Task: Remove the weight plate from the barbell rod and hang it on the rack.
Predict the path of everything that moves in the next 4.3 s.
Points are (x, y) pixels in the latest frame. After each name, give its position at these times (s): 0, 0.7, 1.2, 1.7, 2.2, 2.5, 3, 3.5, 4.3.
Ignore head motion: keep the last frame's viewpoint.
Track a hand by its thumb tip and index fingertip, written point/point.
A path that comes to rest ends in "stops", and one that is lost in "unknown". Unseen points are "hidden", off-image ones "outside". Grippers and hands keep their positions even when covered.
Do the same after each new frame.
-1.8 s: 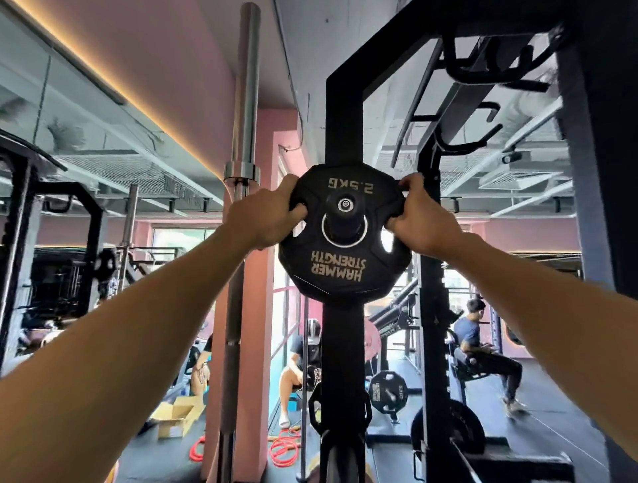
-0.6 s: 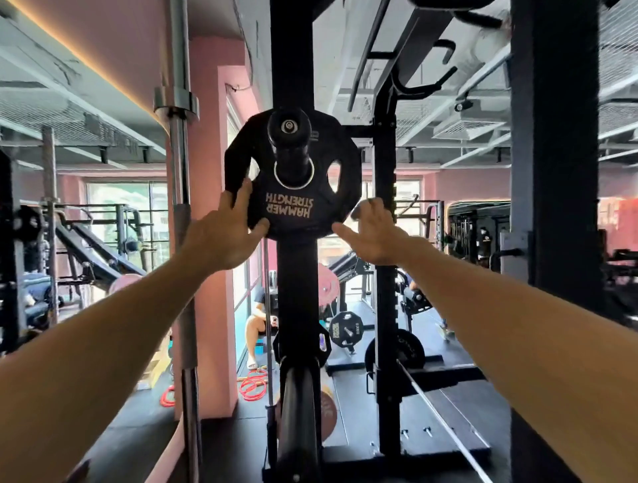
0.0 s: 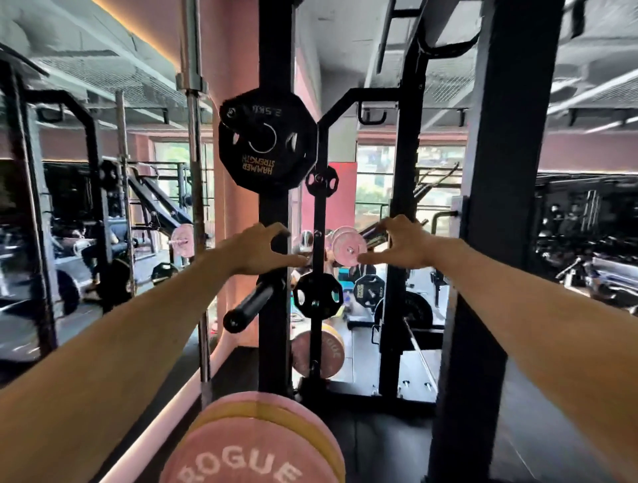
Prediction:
left hand: (309, 263)/(291, 235) (504, 398)/(400, 303) outside/(579, 340) outside/(573, 347) outside/(502, 476) outside outside outside outside
right hand: (357, 262)/(376, 234) outside/(603, 294) outside outside outside/(623, 463) outside outside outside outside

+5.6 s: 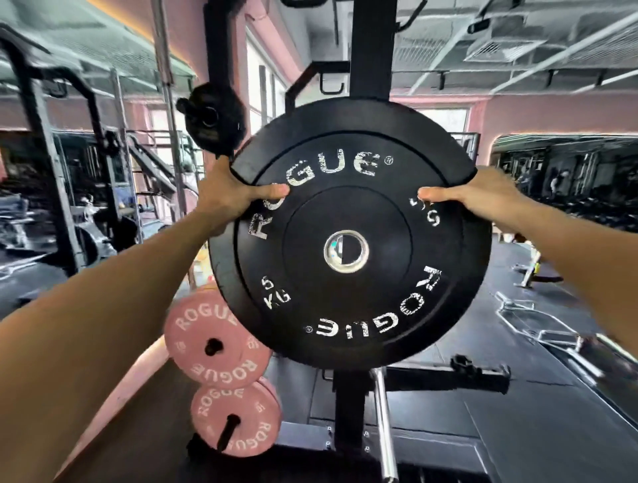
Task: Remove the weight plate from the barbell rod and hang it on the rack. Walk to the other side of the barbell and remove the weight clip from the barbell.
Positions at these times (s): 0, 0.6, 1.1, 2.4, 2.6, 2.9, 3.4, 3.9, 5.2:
black Rogue 5 kg plate: (348, 241) (211, 206) (112, 202) (194, 216) (201, 215) (209, 211) (222, 208) (222, 208) hidden
left hand: (287, 180)/(255, 166) (148, 154)/(126, 145) (54, 153)/(54, 144) (164, 193)/(153, 185) (173, 193)/(161, 186) (183, 193)/(172, 185) (196, 191)/(187, 182) (196, 198)/(181, 183) outside
right hand: (415, 188)/(428, 177) (258, 161)/(281, 157) (157, 166)/(183, 162) (221, 196)/(235, 191) (224, 196)/(241, 189) (230, 193)/(249, 187) (243, 192)/(257, 187) (242, 193)/(266, 186) outside

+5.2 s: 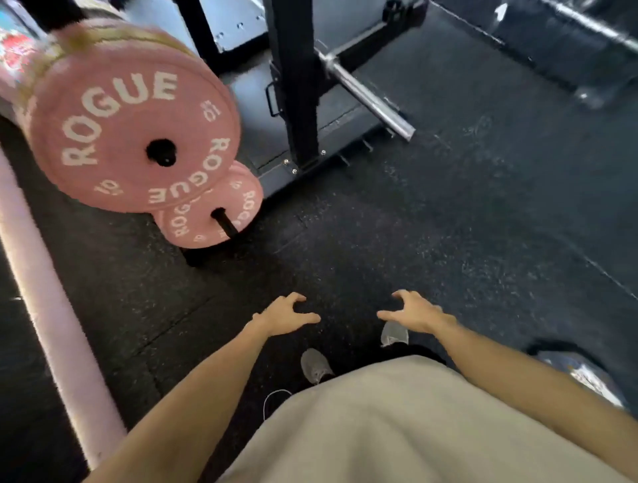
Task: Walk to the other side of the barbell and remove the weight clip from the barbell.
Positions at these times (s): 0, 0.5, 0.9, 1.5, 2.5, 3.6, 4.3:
left hand: (328, 317)/(310, 304) (466, 297)/(439, 286) (524, 248)/(503, 246) (545, 115)/(527, 121) outside outside outside
right hand: (379, 315)/(396, 299) (528, 315)/(535, 311) (580, 269)/(583, 268) (594, 130)/(593, 137) outside outside outside

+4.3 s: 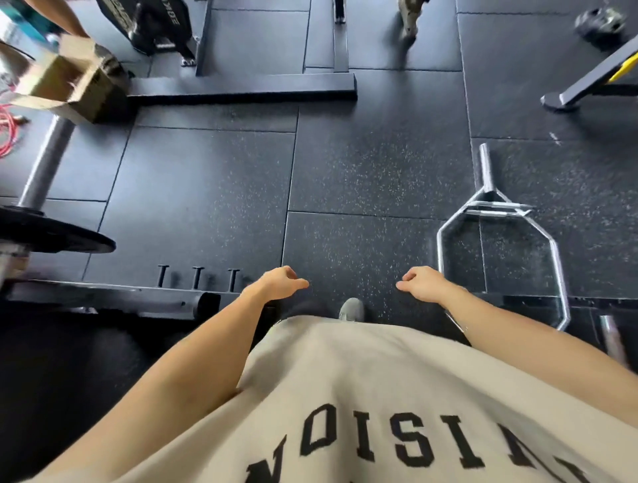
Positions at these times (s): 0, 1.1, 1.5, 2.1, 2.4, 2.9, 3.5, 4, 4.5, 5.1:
left hand: (308, 283)/(296, 282) (212, 30)/(206, 49) (144, 27)/(146, 52) (58, 58)/(76, 83) (50, 65)/(74, 84) (19, 60)/(46, 78) outside outside/(23, 215) (24, 216)/(38, 219) (17, 214)/(30, 229)
right hand: (396, 284)/(402, 282) (266, 6)/(272, 11) outside (44, 25)/(48, 32) (18, 47)/(21, 57) outside outside outside outside/(8, 210) (6, 209)/(5, 213)

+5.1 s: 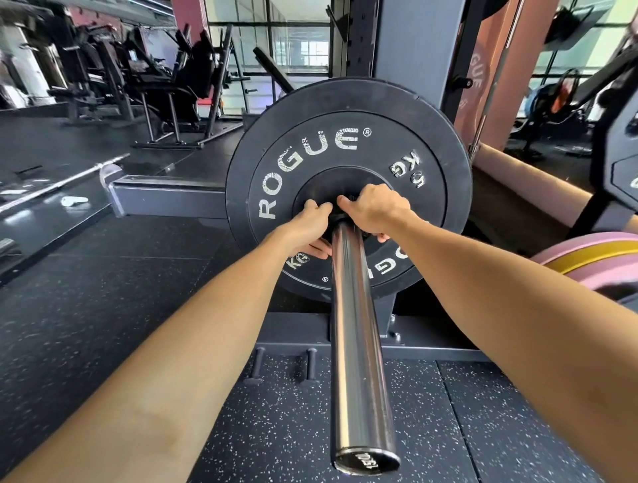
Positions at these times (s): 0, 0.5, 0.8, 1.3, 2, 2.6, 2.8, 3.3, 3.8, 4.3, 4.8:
black barbell collar clip: (341, 214) (347, 214) (353, 215) (356, 258) (368, 471) (224, 448) (157, 342) (145, 161) (182, 169) (191, 173) (186, 173)
left hand: (330, 203)/(324, 213) (340, 203)/(323, 215) (334, 209)/(322, 222) (344, 247)/(329, 260) (360, 475)/outside outside/(215, 369) (122, 364)/(107, 275) (142, 174)/(118, 143) (185, 176)/(167, 155) (196, 184)/(175, 156) (163, 191)/(147, 161)
right hand: (340, 196)/(364, 215) (360, 197)/(372, 225) (381, 206)/(378, 237) (391, 248)/(387, 292) (442, 406)/outside (292, 392)/(295, 467) (212, 305)/(217, 328) (188, 148)/(193, 153) (215, 167)/(208, 163) (220, 170)/(217, 166) (175, 181)/(201, 161)

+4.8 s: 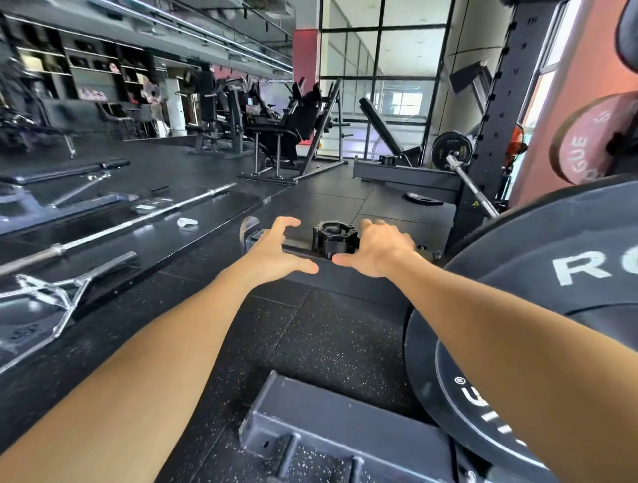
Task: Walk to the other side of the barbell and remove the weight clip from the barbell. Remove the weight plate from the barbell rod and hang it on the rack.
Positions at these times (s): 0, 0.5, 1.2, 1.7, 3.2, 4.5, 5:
black Rogue 5 kg plate: (548, 324) (548, 324) (548, 324) (558, 321) outside hidden hidden
left hand: (316, 268)/(301, 225) (373, 336)/(342, 270) outside/(597, 296) (552, 326)/(437, 237) unknown
right hand: (334, 258)/(362, 233) (393, 348)/(417, 272) outside outside unknown

